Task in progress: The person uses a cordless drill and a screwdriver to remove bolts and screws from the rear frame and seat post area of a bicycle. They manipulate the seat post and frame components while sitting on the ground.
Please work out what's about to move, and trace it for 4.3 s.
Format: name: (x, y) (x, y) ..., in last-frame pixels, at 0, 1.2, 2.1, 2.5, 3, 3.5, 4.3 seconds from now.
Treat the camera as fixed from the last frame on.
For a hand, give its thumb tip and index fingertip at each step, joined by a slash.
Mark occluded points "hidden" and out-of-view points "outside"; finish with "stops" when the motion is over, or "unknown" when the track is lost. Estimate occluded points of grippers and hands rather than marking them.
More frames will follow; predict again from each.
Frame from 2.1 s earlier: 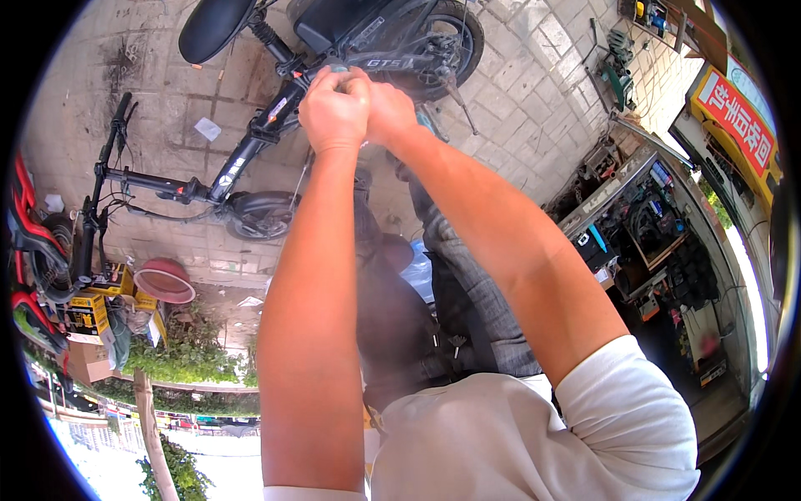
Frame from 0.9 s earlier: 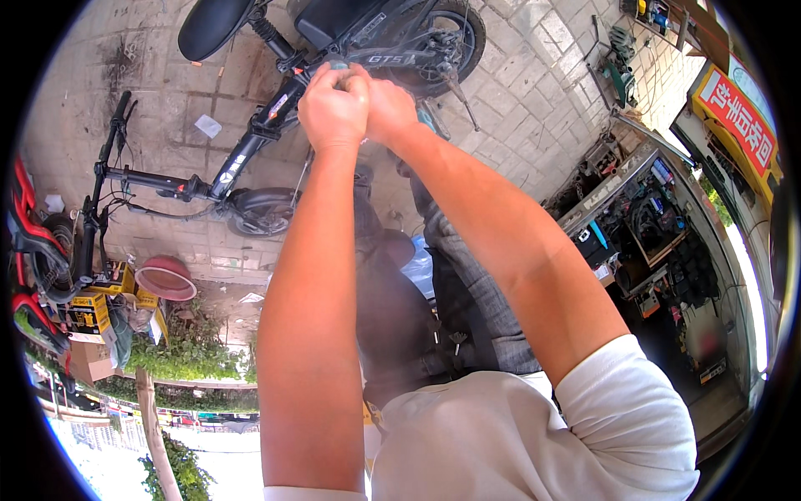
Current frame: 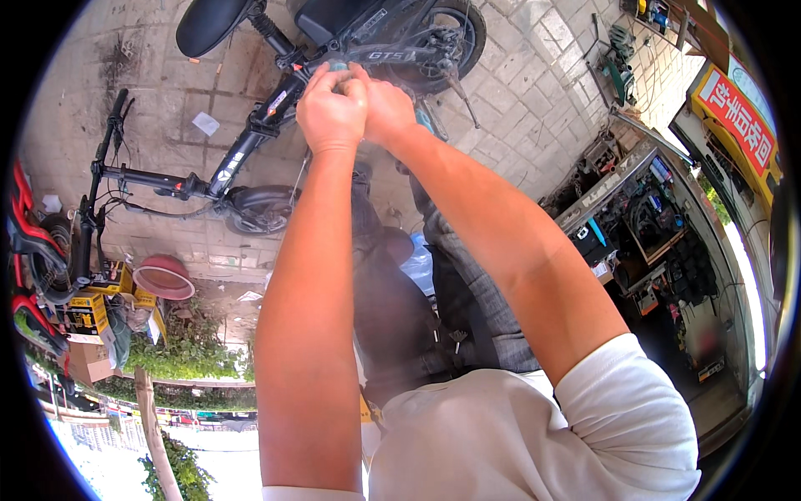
left hand: (348, 79)/(347, 75) (345, 75)/(344, 71) (357, 63)/(354, 70) (358, 72)/(354, 69) (349, 76)/(348, 72) (356, 76)/(354, 73) (348, 60)/(348, 63)

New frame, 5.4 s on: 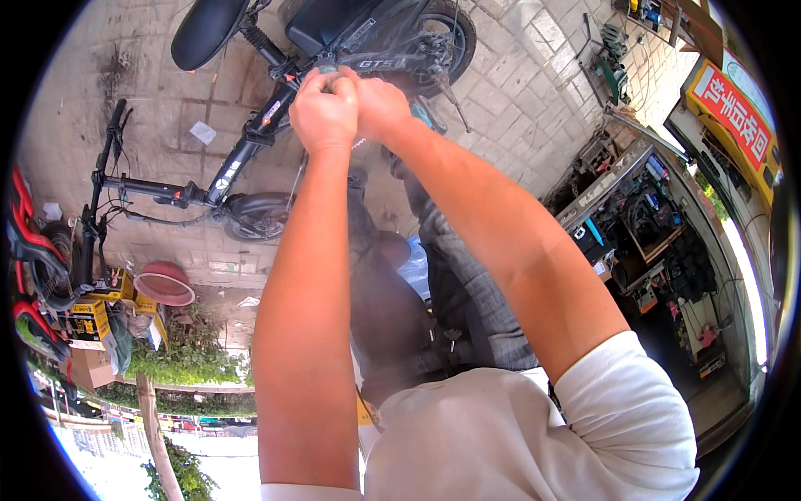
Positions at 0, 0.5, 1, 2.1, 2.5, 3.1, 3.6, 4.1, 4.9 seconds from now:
teal cordless drill: (328, 74) (329, 75) (327, 76) (393, 95) (389, 102) (383, 85) (374, 97) (362, 111) (366, 98)
left hand: (335, 81)/(337, 80) (335, 84)/(338, 81) (334, 84)/(337, 81) (360, 174)/(360, 166) (370, 167)/(359, 152) (337, 183)/(326, 159) (327, 209)/(318, 184) (335, 210)/(326, 185) (334, 215)/(325, 188)
right hand: (346, 114)/(346, 70) (348, 116)/(347, 75) (346, 117)/(346, 73) (405, 107)/(391, 64) (401, 113)/(384, 68) (388, 93)/(363, 72) (394, 96)/(375, 69) (371, 110)/(341, 91) (374, 97)/(352, 72)

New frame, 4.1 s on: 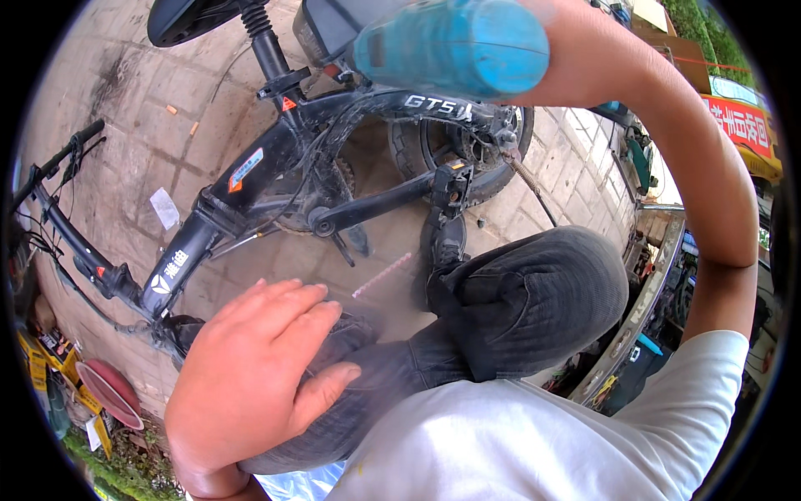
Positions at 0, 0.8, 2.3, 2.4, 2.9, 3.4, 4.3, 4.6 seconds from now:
teal cordless drill: (461, 53) (480, 27) (565, 20) (588, 25) (557, 33) (517, 28) (552, 152) (511, 128)
screwdriver with black and yellow handle: (250, 238) (250, 238) (250, 238) (250, 238) (248, 248) (269, 244) (255, 240) (338, 117)
left hand: (345, 377)/(327, 312) (342, 388)/(323, 322) (241, 258)/(231, 245) (239, 258)/(231, 249) (252, 247)/(248, 243) (274, 249)/(263, 239) (245, 328)/(238, 312) (320, 268)/(317, 230)
right hand: (469, 84)/(402, 30) (466, 73)/(416, 34) (457, 20)/(461, 18) (449, 16)/(452, 12) (508, 65)/(499, 44) (479, 82)/(469, 52) (550, 218)/(567, 197) (564, 213)/(574, 201)

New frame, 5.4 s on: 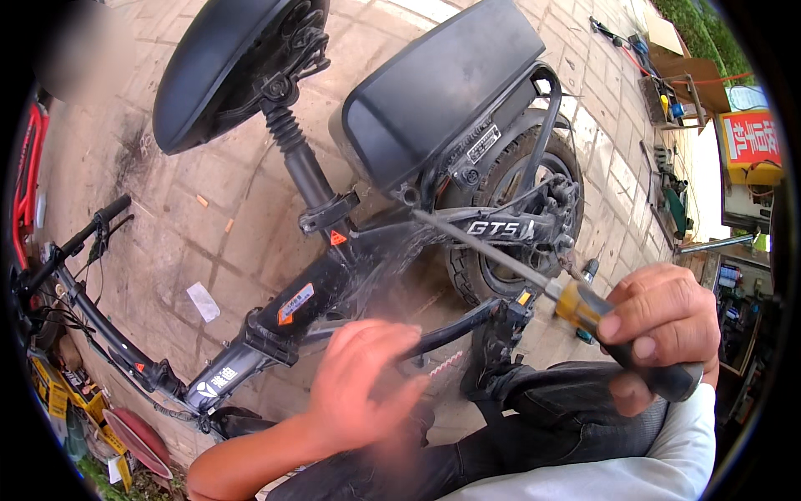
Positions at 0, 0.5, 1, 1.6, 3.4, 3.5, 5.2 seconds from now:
teal cordless drill: (584, 282) (584, 282) (584, 282) (584, 282) (581, 288) (613, 282) (591, 118)
screwdriver with black and yellow handle: (566, 298) (506, 290) (447, 282) (425, 187) (389, 377) (367, 385) (411, 378)
left hand: (429, 378)/(420, 332) (403, 396)/(401, 364) (414, 405)/(411, 375) (441, 390)/(437, 359) (409, 402)/(396, 385) (394, 408)/(381, 390) (431, 401)/(422, 381)
right hand: (589, 396)/(627, 367) (532, 374)/(552, 365) (488, 363)/(489, 377) (383, 110)/(438, 101) (584, 306)/(595, 289) (611, 309)/(618, 296) (586, 192)/(575, 169)

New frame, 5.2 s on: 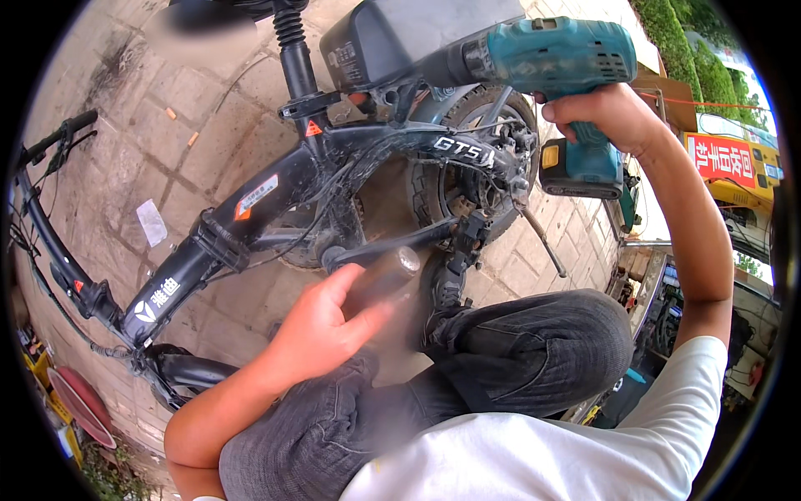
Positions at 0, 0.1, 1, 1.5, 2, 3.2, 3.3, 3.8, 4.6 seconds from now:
teal cordless drill: (557, 75) (557, 75) (557, 81) (554, 73) (560, 86) (487, 189) (480, 191) (409, 219) (354, 213)
screwdriver with black and yellow handle: (369, 287) (370, 286) (376, 285) (374, 286) (374, 285) (376, 294) (372, 295) (379, 351) (369, 360)
left hand: (391, 310)/(381, 290) (392, 309)/(382, 290) (396, 308)/(386, 292) (396, 310)/(385, 292) (393, 308)/(384, 290) (394, 321)/(386, 296) (391, 324)/(382, 300) (385, 376)/(374, 343) (368, 386)/(364, 352)
right hand: (549, 114)/(539, 98) (549, 114)/(539, 99) (546, 115)/(537, 108) (546, 103)/(537, 100) (545, 117)/(536, 112) (517, 204)/(527, 161) (511, 212)/(524, 166) (470, 244)/(474, 198) (396, 271)/(418, 218)

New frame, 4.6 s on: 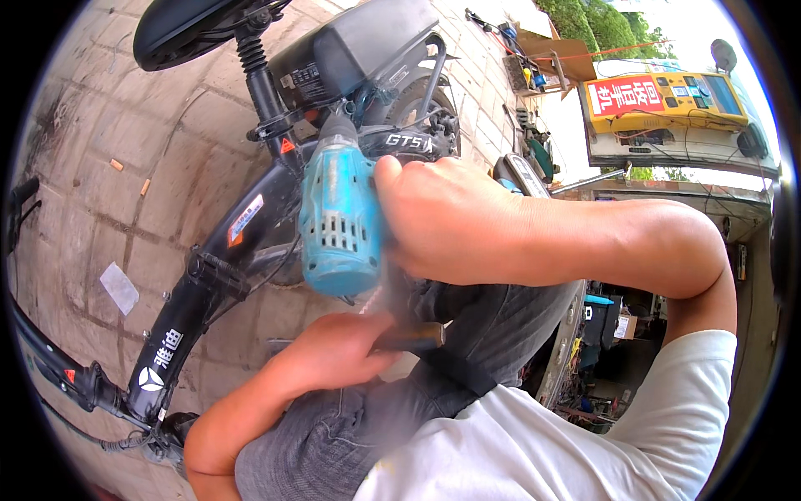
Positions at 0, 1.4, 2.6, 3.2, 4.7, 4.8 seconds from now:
teal cordless drill: (342, 210) (497, 88) (474, 201) stops
screwdriver with black and yellow handle: (388, 339) (385, 325) (409, 232) (474, 141) (420, 50) (420, 50)
left hand: (397, 361)/(380, 335) (401, 343)/(384, 322) (425, 252)/(419, 207) (440, 227)/(429, 170) (373, 299)/(356, 267) (369, 300)/(353, 267)
right hand: (403, 241)/(409, 194) (499, 114)/(486, 115) (513, 183)/(493, 160) (538, 162)/(544, 126) outside/(417, 11) outside/(412, 4)

